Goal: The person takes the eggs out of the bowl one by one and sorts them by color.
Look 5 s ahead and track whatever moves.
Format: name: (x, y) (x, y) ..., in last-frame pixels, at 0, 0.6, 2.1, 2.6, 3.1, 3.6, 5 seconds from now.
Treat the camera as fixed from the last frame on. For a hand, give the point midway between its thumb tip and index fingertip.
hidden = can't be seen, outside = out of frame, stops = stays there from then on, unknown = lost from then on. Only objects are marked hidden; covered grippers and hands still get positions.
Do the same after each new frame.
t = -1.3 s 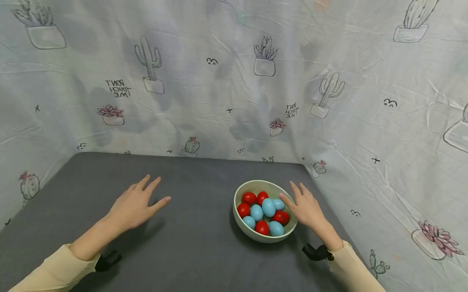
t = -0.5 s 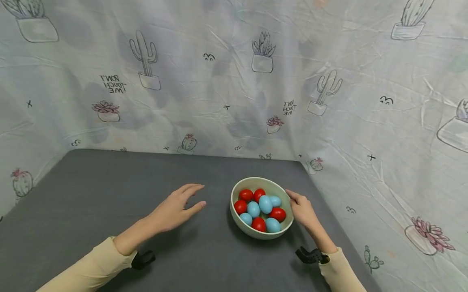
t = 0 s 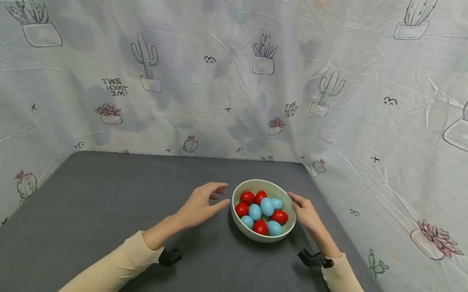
light blue egg: (267, 207) (267, 207) (269, 207) (269, 210) (272, 207) (241, 195) (215, 208)
left hand: (227, 196) (263, 201) (271, 207) (272, 211) (274, 209) (241, 197) (216, 209)

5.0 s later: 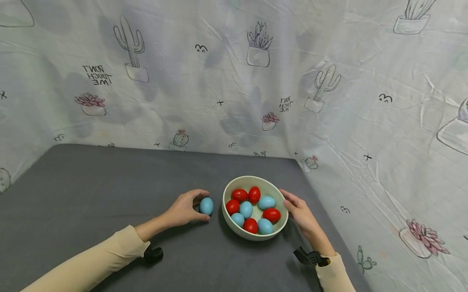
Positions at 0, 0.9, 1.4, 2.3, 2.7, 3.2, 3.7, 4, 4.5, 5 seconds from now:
light blue egg: (265, 226) (265, 226) (265, 226) (265, 226) (267, 227) (267, 227) (268, 228) (268, 227) (269, 224) (264, 200)
left hand: (206, 207) (210, 190) (242, 198) (268, 224) (269, 226) (268, 229) (268, 230) (269, 229) (270, 225) (264, 200)

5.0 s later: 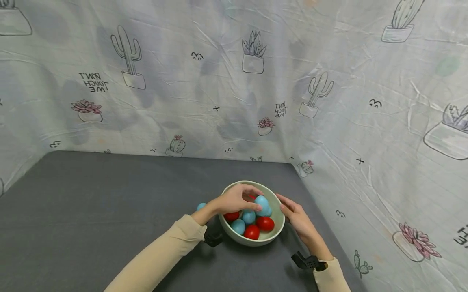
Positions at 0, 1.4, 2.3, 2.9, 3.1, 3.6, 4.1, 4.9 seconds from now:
light blue egg: (261, 204) (187, 210) (184, 210) (186, 213) stops
left hand: (261, 203) (185, 205) (182, 208) (185, 214) (185, 214) (185, 215) (190, 203) (236, 197)

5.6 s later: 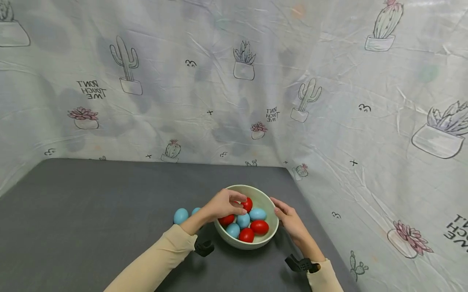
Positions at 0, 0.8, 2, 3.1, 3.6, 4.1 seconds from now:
light blue egg: (244, 220) (249, 223) (250, 225) (248, 209) (208, 197) (177, 208)
left hand: (244, 208) (248, 219) (249, 227) (248, 211) (205, 200) (175, 210)

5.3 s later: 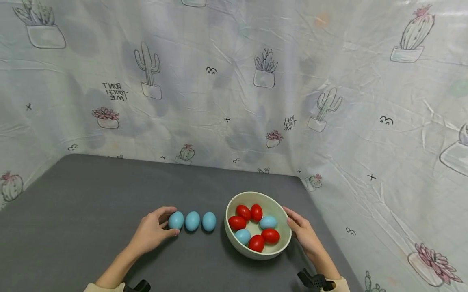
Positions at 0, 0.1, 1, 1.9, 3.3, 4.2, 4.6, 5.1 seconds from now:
light blue egg: (243, 236) (243, 236) (243, 236) (243, 236) (254, 246) (254, 246) (255, 246) (251, 245)
left hand: (174, 221) (174, 222) (176, 222) (229, 208) (255, 245) (253, 247) (253, 248) (249, 246)

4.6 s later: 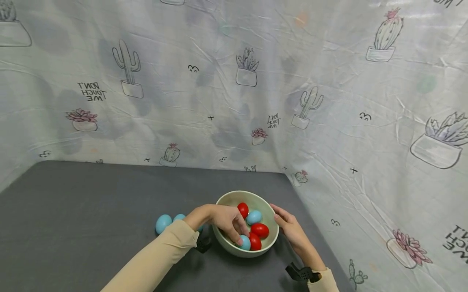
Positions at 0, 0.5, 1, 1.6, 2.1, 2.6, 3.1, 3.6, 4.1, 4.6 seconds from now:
light blue egg: (244, 243) (240, 242) (241, 242) (238, 222) (205, 200) (163, 206) (146, 213) (145, 220) stops
left hand: (242, 243) (238, 242) (239, 243) (236, 222) (202, 202) (158, 208) (142, 215) (142, 222) (143, 222) (147, 212)

